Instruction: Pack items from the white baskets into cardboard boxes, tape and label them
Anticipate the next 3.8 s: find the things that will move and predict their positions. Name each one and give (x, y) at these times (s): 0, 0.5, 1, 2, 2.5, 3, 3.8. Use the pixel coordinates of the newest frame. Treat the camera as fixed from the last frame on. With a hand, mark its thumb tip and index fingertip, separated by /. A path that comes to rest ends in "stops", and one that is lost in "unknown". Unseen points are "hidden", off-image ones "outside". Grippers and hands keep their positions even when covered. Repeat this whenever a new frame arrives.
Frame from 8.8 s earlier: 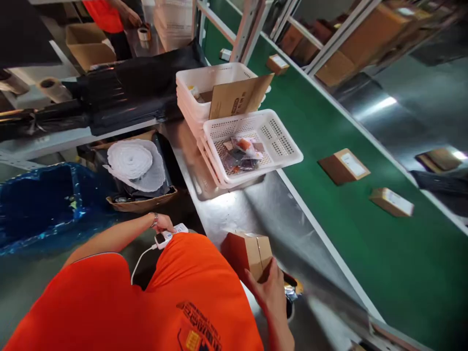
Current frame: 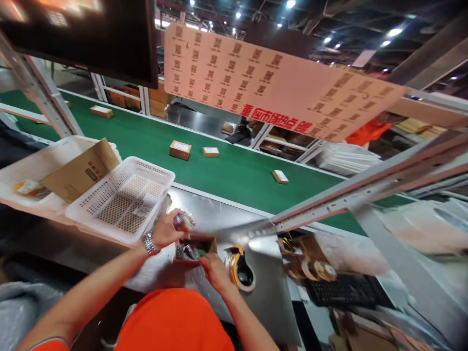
small cardboard box: (195, 252) (199, 261) (197, 264) (195, 270) (196, 268) (195, 260) (195, 262)
bagged orange and white item: (183, 222) (200, 262) (199, 259) (196, 259) (195, 259) (193, 258) hidden
left hand: (183, 228)/(182, 216) (193, 266)/(201, 262) (195, 265)/(197, 259) unknown
right hand: (203, 263)/(198, 268) (211, 278)/(206, 268) unknown

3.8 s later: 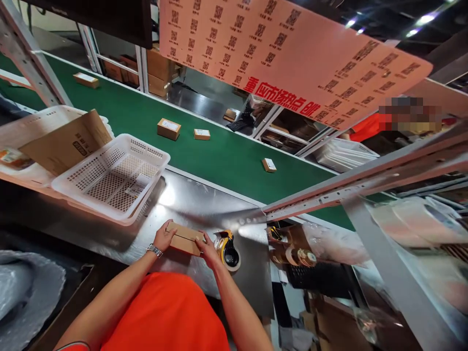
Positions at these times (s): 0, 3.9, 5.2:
yellow tape dispenser: (229, 252) (222, 279) (206, 258)
left hand: (176, 228)/(174, 222) (196, 275)/(215, 254) (182, 260)/(190, 236)
right hand: (196, 238)/(198, 231) (227, 294)/(220, 277) (215, 271)/(207, 259)

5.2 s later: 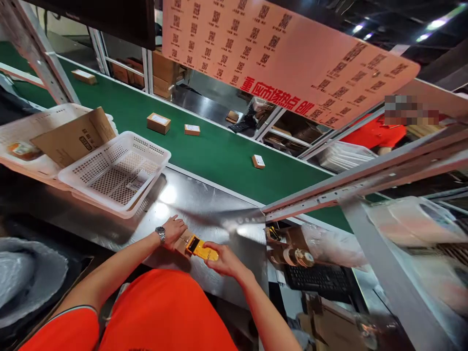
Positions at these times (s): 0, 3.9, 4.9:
small cardboard box: (182, 243) (196, 232) (196, 232)
yellow tape dispenser: (203, 252) (237, 256) (237, 256)
white shipping label: (136, 182) (176, 200) (219, 293)
left hand: (180, 253)/(188, 231) (178, 210)/(180, 209) unknown
right hand: (211, 264)/(204, 252) (219, 265)/(207, 267) (222, 317)/(215, 315)

